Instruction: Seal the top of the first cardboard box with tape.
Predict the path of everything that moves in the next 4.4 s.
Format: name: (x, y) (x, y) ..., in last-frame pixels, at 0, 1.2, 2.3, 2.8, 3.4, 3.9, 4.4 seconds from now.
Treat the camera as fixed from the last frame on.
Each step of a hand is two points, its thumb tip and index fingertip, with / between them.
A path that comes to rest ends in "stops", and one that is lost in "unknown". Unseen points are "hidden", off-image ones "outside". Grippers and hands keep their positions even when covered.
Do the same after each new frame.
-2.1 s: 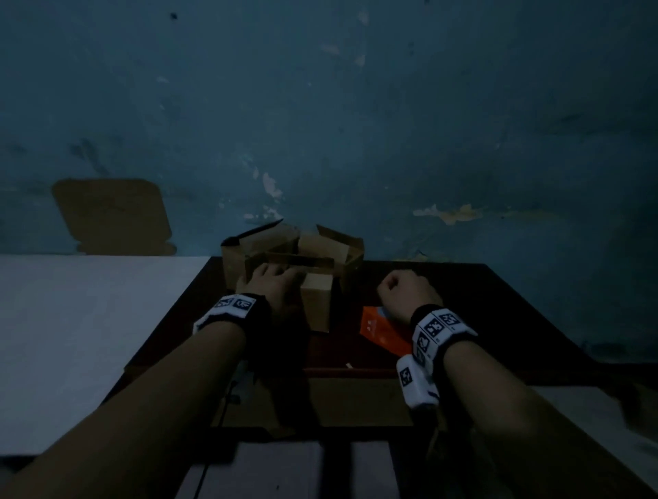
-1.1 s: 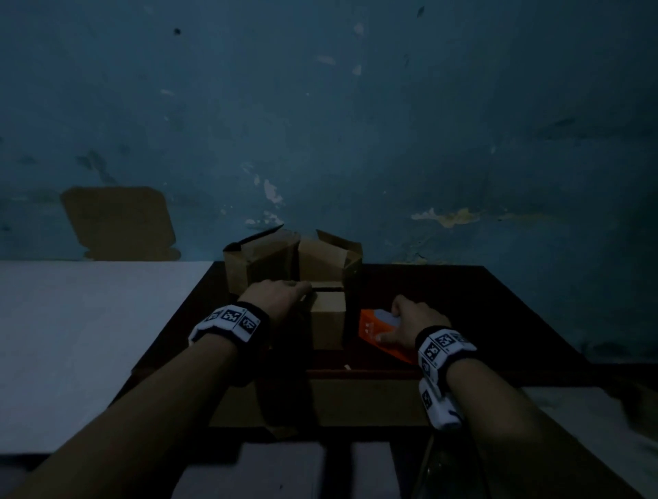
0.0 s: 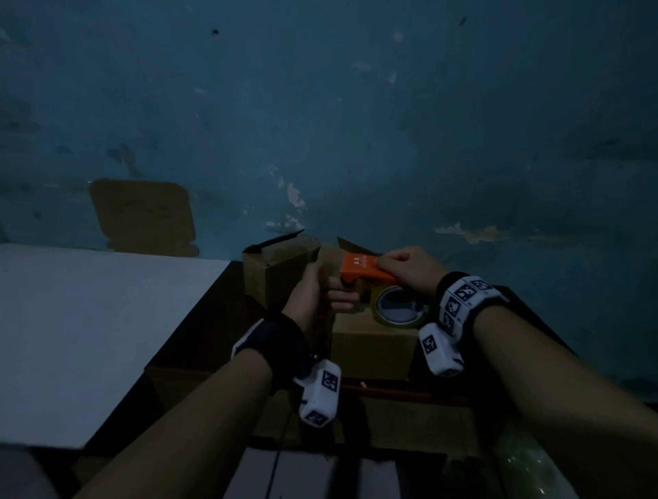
orange tape dispenser: (382, 285) (381, 289) (396, 269) (390, 285) stops
left hand: (322, 263)/(352, 289) (322, 288)/(318, 310) (309, 276)/(316, 290) (307, 288)/(322, 306) (320, 307)/(327, 324) (330, 311)/(324, 329) (338, 288)/(350, 297)
right hand: (371, 260)/(374, 277) (366, 257)/(381, 277) (390, 236)/(413, 255) (380, 253)/(395, 276) (379, 256)/(397, 277) (375, 257)/(399, 275) (375, 258)/(402, 274)

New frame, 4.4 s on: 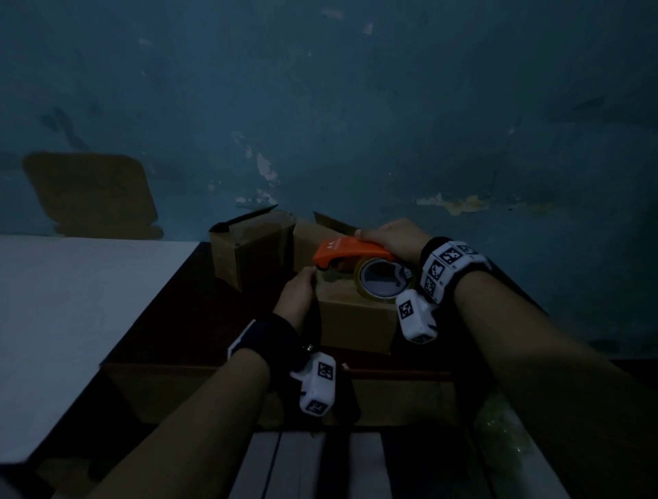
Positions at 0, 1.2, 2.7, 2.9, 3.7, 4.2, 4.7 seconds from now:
small closed cardboard box: (356, 314) (323, 323) (329, 319) (329, 319) (331, 319) (333, 318) (348, 324)
orange tape dispenser: (366, 263) (340, 283) (434, 330) (439, 325) (466, 323) (446, 324) (432, 336)
left hand: (314, 266)/(329, 275) (274, 281)/(281, 287) (287, 270)/(284, 283) (287, 270)/(285, 283) (288, 271)/(285, 286) (295, 271)/(294, 283) (340, 283)/(315, 276)
right hand: (354, 231)/(383, 247) (323, 229)/(338, 252) (383, 267)/(412, 283) (391, 270)/(403, 282) (423, 278)/(440, 298) (401, 285)/(420, 302) (394, 320)/(427, 311)

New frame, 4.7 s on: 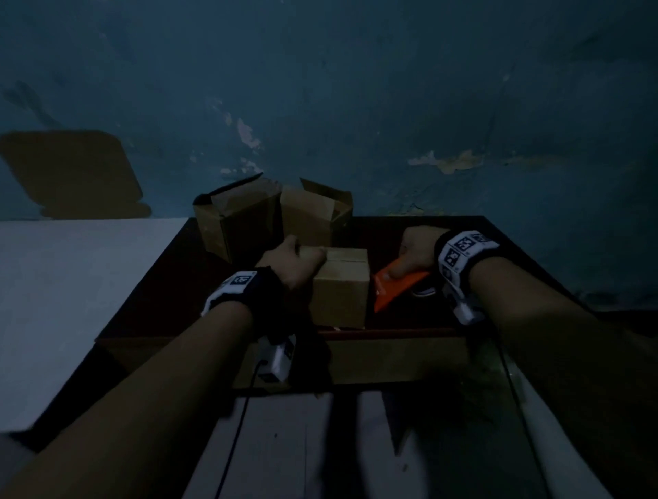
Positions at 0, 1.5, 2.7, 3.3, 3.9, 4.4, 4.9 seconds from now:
small closed cardboard box: (334, 286) (333, 284) (321, 269) (314, 274) (320, 271) (313, 290) (313, 290)
orange tape dispenser: (403, 284) (391, 283) (391, 283) (373, 279) (399, 253) (395, 234) (375, 241)
left hand: (325, 246)/(301, 242) (322, 244)/(296, 242) (320, 256)/(315, 251) (317, 278)/(314, 246) (321, 275)/(327, 250) (331, 217)/(339, 226) (322, 228)/(329, 239)
right hand: (382, 280)/(415, 269) (377, 232)/(373, 231) (346, 246)/(346, 241) (376, 263)/(404, 252) (390, 252)/(399, 242) (376, 235)/(382, 219) (366, 239)/(370, 223)

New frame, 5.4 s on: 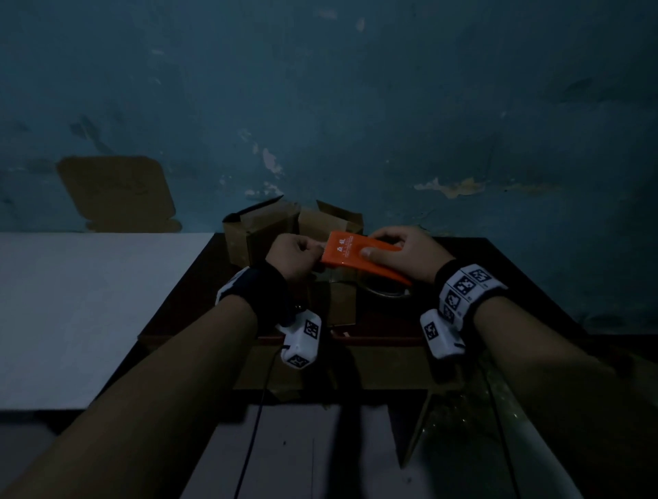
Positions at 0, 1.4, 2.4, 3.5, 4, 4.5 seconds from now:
small closed cardboard box: (333, 294) (333, 294) (333, 294) (327, 282) (316, 284) (319, 284)
orange tape dispenser: (368, 260) (407, 274) (401, 283) (388, 288) (378, 291) (385, 290)
left hand: (324, 242)/(327, 257) (291, 271)/(299, 282) (307, 285)/(310, 292) (299, 271)/(308, 268) (285, 252)/(295, 269) (316, 267)/(310, 247)
right hand: (362, 249)/(364, 244) (403, 249)/(405, 257) (394, 263)/(397, 271) (382, 270)/(383, 273) (372, 273)/(373, 277) (378, 272)/(379, 278)

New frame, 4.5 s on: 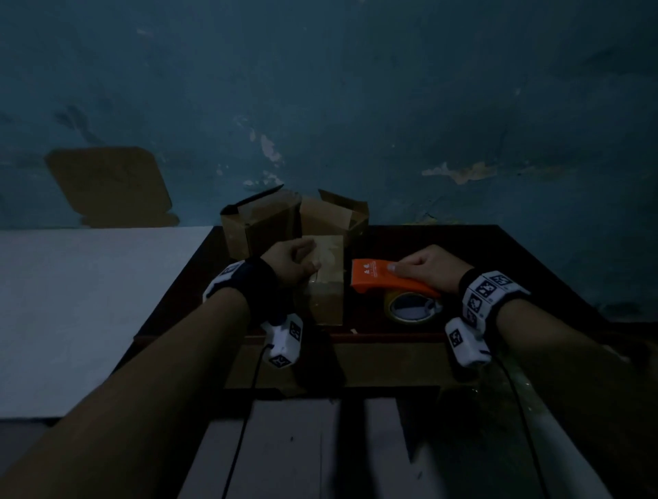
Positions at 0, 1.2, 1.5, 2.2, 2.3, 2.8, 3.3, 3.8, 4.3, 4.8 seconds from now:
orange tape dispenser: (397, 285) (395, 291) (392, 280) (423, 304) (421, 297) (392, 274) (372, 278) (401, 285) stops
left hand: (319, 260)/(312, 239) (317, 260)/(315, 247) (318, 260)/(317, 247) (316, 260)/(314, 248) (317, 261)/(314, 248) (318, 260)/(315, 249) (297, 251)/(293, 240) (289, 289)/(297, 265) (302, 295)/(302, 274) (302, 289)/(297, 277)
right hand: (387, 265)/(387, 271) (375, 271)/(392, 287) (372, 262)/(387, 269) (402, 282)/(439, 283) (403, 271)/(438, 280) (394, 276)/(392, 259) (374, 268)/(371, 257) (346, 285)/(336, 265) (336, 293)/(336, 270) (330, 290)/(334, 272)

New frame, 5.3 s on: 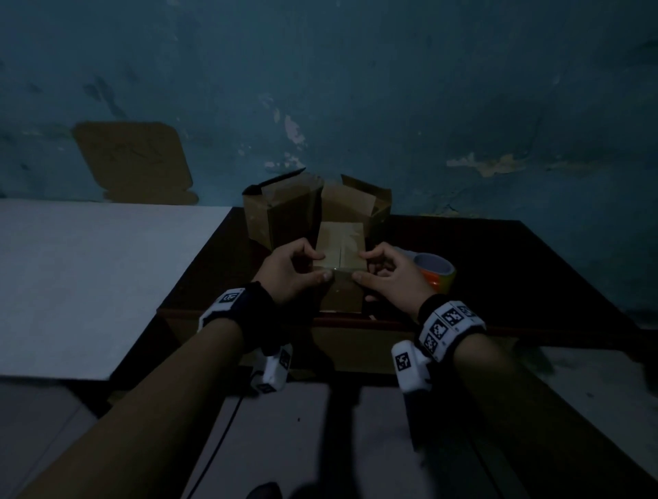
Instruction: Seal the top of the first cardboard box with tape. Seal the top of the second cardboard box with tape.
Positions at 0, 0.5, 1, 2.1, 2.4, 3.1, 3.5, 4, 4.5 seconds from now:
small closed cardboard box: (340, 265) (340, 265) (342, 263) (348, 253) (358, 266) (350, 285) (348, 272) (349, 272) (353, 277)
orange tape dispenser: (429, 272) (429, 272) (429, 272) (429, 272) (429, 272) (429, 272) (398, 266) (400, 271) (410, 241)
left hand: (328, 274)/(321, 262) (328, 273)/(320, 261) (335, 277)/(323, 261) (355, 273)/(327, 245) (340, 277)/(337, 249) (368, 288)/(347, 245) (347, 278)/(357, 258) (338, 294)/(356, 256) (333, 240)/(337, 228)
right hand: (353, 273)/(360, 258) (350, 272)/(362, 261) (344, 277)/(363, 264) (365, 243)/(349, 253) (389, 238)/(383, 231) (368, 252)/(380, 265) (400, 273)/(412, 257) (406, 280)/(414, 256) (416, 255)/(425, 245)

